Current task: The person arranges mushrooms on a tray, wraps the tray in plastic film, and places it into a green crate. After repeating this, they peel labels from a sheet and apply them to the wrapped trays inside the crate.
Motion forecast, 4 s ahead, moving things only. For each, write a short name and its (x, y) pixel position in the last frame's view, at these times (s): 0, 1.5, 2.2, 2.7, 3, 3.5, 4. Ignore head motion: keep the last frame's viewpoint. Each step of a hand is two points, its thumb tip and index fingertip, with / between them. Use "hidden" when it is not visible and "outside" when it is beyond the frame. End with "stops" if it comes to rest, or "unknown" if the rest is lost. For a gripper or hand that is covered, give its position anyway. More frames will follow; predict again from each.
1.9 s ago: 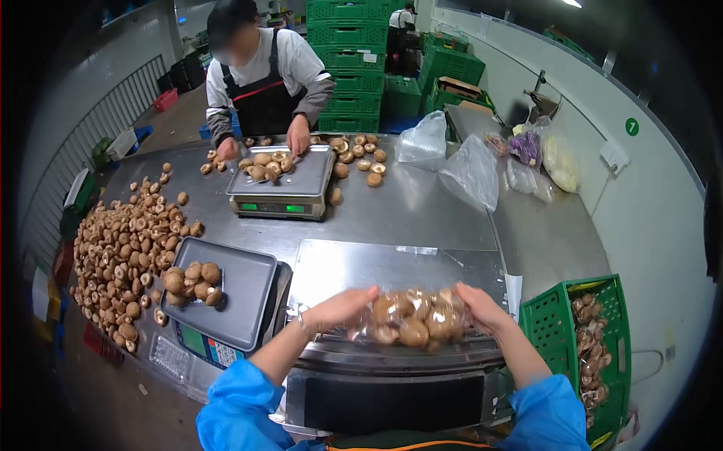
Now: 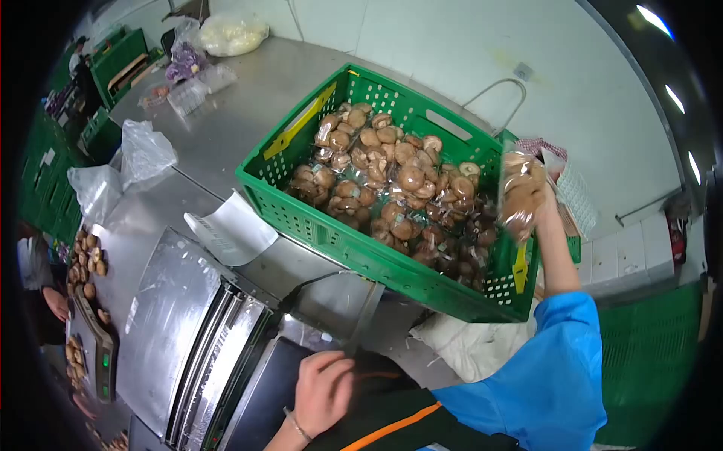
clear tray of mushrooms: (76, 361) (76, 361) (162, 349) (155, 352) (155, 352) (155, 352) (172, 369)
clear plastic wrapping film: (220, 366) (220, 366) (220, 366) (221, 375) (221, 394) (170, 327) (189, 346)
left hand: (349, 378)/(348, 364) outside (164, 393)/(123, 377) (192, 445)/(191, 450) outside (112, 361)/(118, 349) (133, 401)/(153, 393)
right hand: (528, 173)/(521, 169) (211, 194)/(211, 178) (136, 361)/(132, 331) (224, 348)/(238, 335) (235, 363)/(257, 367) (123, 307)/(130, 310) (151, 329)/(163, 334)

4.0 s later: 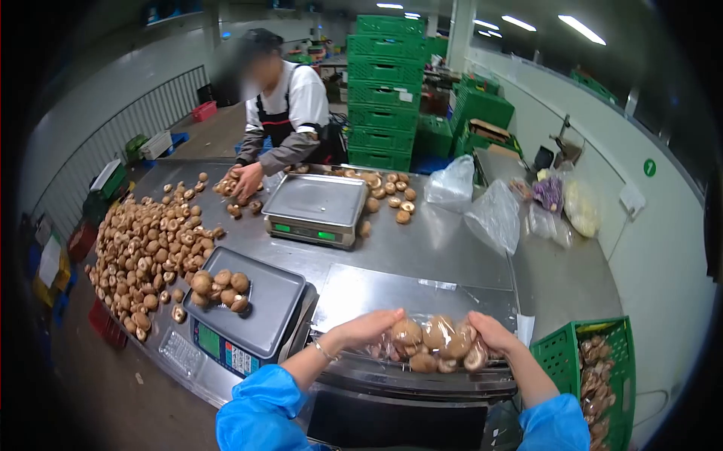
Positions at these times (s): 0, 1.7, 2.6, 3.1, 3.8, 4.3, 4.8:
clear tray of mushrooms: (435, 343) (549, 435) hidden hidden hidden hidden hidden
clear tray of mushrooms: hidden (310, 199) (310, 199) (310, 199) (380, 292) (423, 321) (423, 321)
clear plastic wrapping film: (435, 344) (416, 374) (416, 374) (416, 374) (416, 374) (416, 374) (409, 381)
left hand: (401, 314)/(407, 330) outside/(519, 431) (361, 396)/(363, 390) (166, 312)/(159, 305) (371, 316)/(351, 270) (384, 345)/(380, 305) (332, 379)/(324, 391)
right hand: (470, 318)/(463, 328) (590, 419)/(581, 410) (588, 362)/(590, 360) (292, 276)/(290, 267) (379, 269)/(379, 260) (497, 332)/(496, 327) (494, 390)/(501, 404)

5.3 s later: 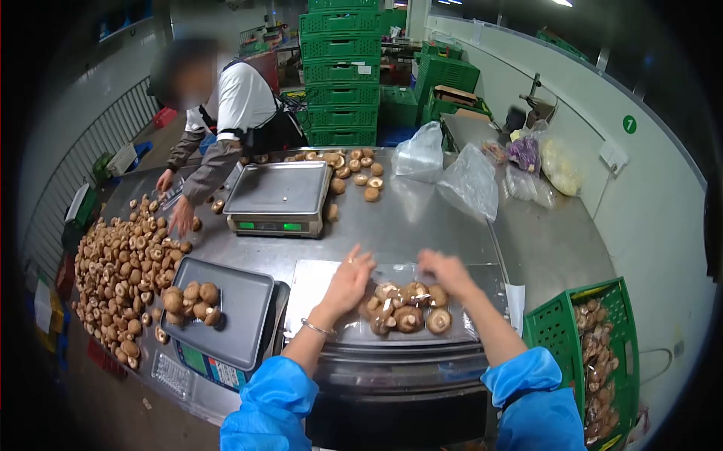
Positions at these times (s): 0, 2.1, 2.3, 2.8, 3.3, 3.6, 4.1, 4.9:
clear tray of mushrooms: (407, 308) hidden (557, 432) (589, 374) hidden hidden hidden hidden
clear tray of mushrooms: (192, 303) (192, 303) (192, 303) (192, 303) (192, 303) (192, 303) (195, 305) (410, 307)
clear plastic wrapping film: (404, 302) (406, 368) stops
left hand: (365, 266)/(373, 261) (503, 447)/(513, 435) (521, 441)/(533, 423) (463, 413)/(469, 412) (361, 431)/(372, 427) (152, 341)/(146, 333) (173, 298)/(165, 290) (395, 308)/(375, 278)
right hand: (426, 270)/(422, 268) (476, 434)/(459, 437) (592, 411)/(578, 407) (584, 351)/(575, 352) (591, 347)/(589, 344) (426, 308)/(424, 287) (192, 285)/(205, 275) (419, 295)/(431, 279)

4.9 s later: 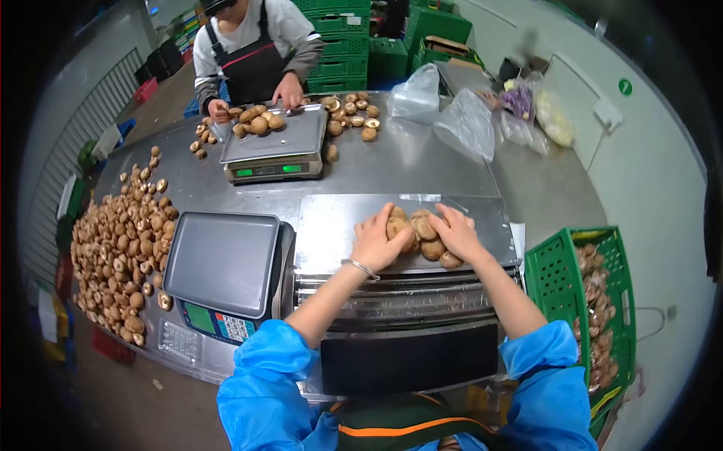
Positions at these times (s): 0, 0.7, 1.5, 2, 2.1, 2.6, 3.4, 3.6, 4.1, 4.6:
clear tray of mushrooms: (420, 235) (434, 234) (418, 238) (418, 238) (418, 238) (413, 244) (411, 352) (405, 393) (413, 409) (624, 346)
clear tray of mushrooms: (256, 121) (256, 121) (256, 121) (256, 121) (256, 121) (256, 121) (256, 121) (256, 121) (256, 121) (275, 194)
clear plastic wrapping film: (407, 304) (407, 304) (412, 301) (424, 237) (412, 214) (410, 251) (418, 300) stops
left hand: (408, 233)/(384, 206) (421, 257)/(414, 201) (360, 300)/(344, 305) (295, 190)/(317, 212) (346, 162)/(363, 166) (381, 242)/(382, 232) (339, 342)/(348, 350) (312, 385)/(320, 394) (421, 398)/(432, 388) (368, 189)/(365, 161)
right hand: (430, 221)/(439, 207) (456, 248)/(457, 217) (476, 294)/(488, 295) (566, 193)/(566, 198) (493, 165)/(486, 165) (451, 214)/(438, 225) (469, 352)/(467, 358) (483, 376)/(482, 386) (433, 400)/(423, 396) (648, 326)/(634, 319)

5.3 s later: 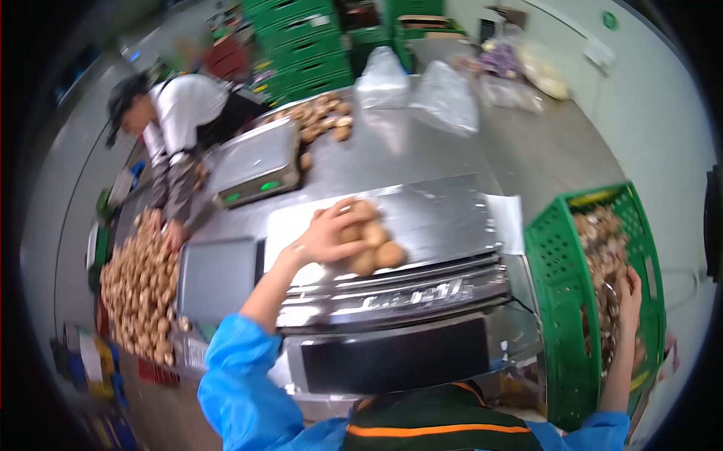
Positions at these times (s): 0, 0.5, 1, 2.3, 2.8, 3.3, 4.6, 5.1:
clear tray of mushrooms: (367, 238) (349, 243) (361, 239) (362, 239) (362, 239) (362, 239) (376, 364) (390, 408)
clear plastic wrapping film: (401, 300) (401, 300) (401, 300) (401, 300) (383, 314) (380, 223) (390, 298) (390, 298)
left hand: (364, 247)/(366, 216) (310, 292)/(307, 275) (336, 259)/(321, 235) (295, 302)/(285, 293) (291, 334)/(287, 345) (308, 197)/(319, 192) (297, 346)/(305, 355) (364, 402)/(379, 399)
right hand: (616, 281)/(620, 270) (426, 238)/(423, 221) (378, 208)/(382, 185) (460, 250)/(470, 241) (470, 305)/(483, 321) (397, 179)/(390, 174) (454, 358)/(452, 367) (412, 404)/(401, 407)

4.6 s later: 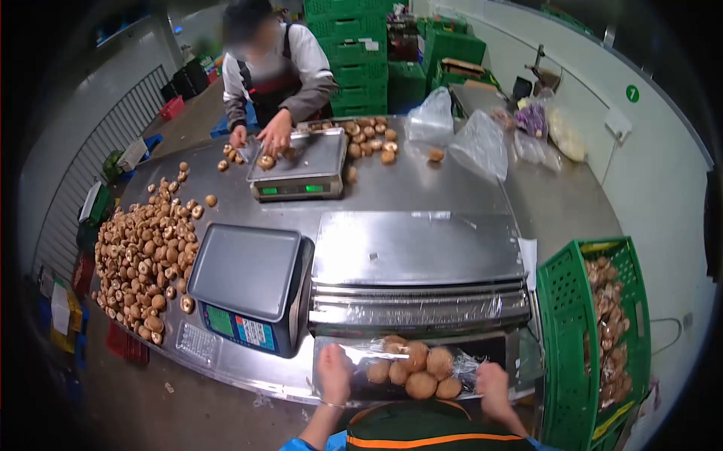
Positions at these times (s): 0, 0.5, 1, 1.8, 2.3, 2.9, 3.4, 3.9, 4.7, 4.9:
clear tray of mushrooms: (413, 369) (406, 419) (588, 399) (600, 377) (616, 343) hidden hidden hidden hidden hidden
white sheet of labels: (528, 260) (528, 260) (528, 260) (528, 260) (528, 260) (518, 252) (520, 250) (553, 214) (516, 368) (505, 412)
left hand: (335, 345)/(341, 355) (380, 411)/(394, 410) (552, 397)/(563, 381) (483, 384)/(495, 383) (443, 397)/(457, 393) (404, 384)/(415, 378) (479, 376)/(499, 369) (454, 366)/(466, 360) (476, 369)/(476, 343) (488, 392)/(497, 371)
right hand: (484, 366)/(482, 374) (434, 413)/(422, 416) (621, 369)/(615, 357) (592, 378)/(598, 386) (616, 333)/(628, 326) (520, 250)/(517, 251) (528, 249)/(525, 252) (559, 233)/(557, 232) (577, 363)/(594, 340) (517, 393)/(521, 365)

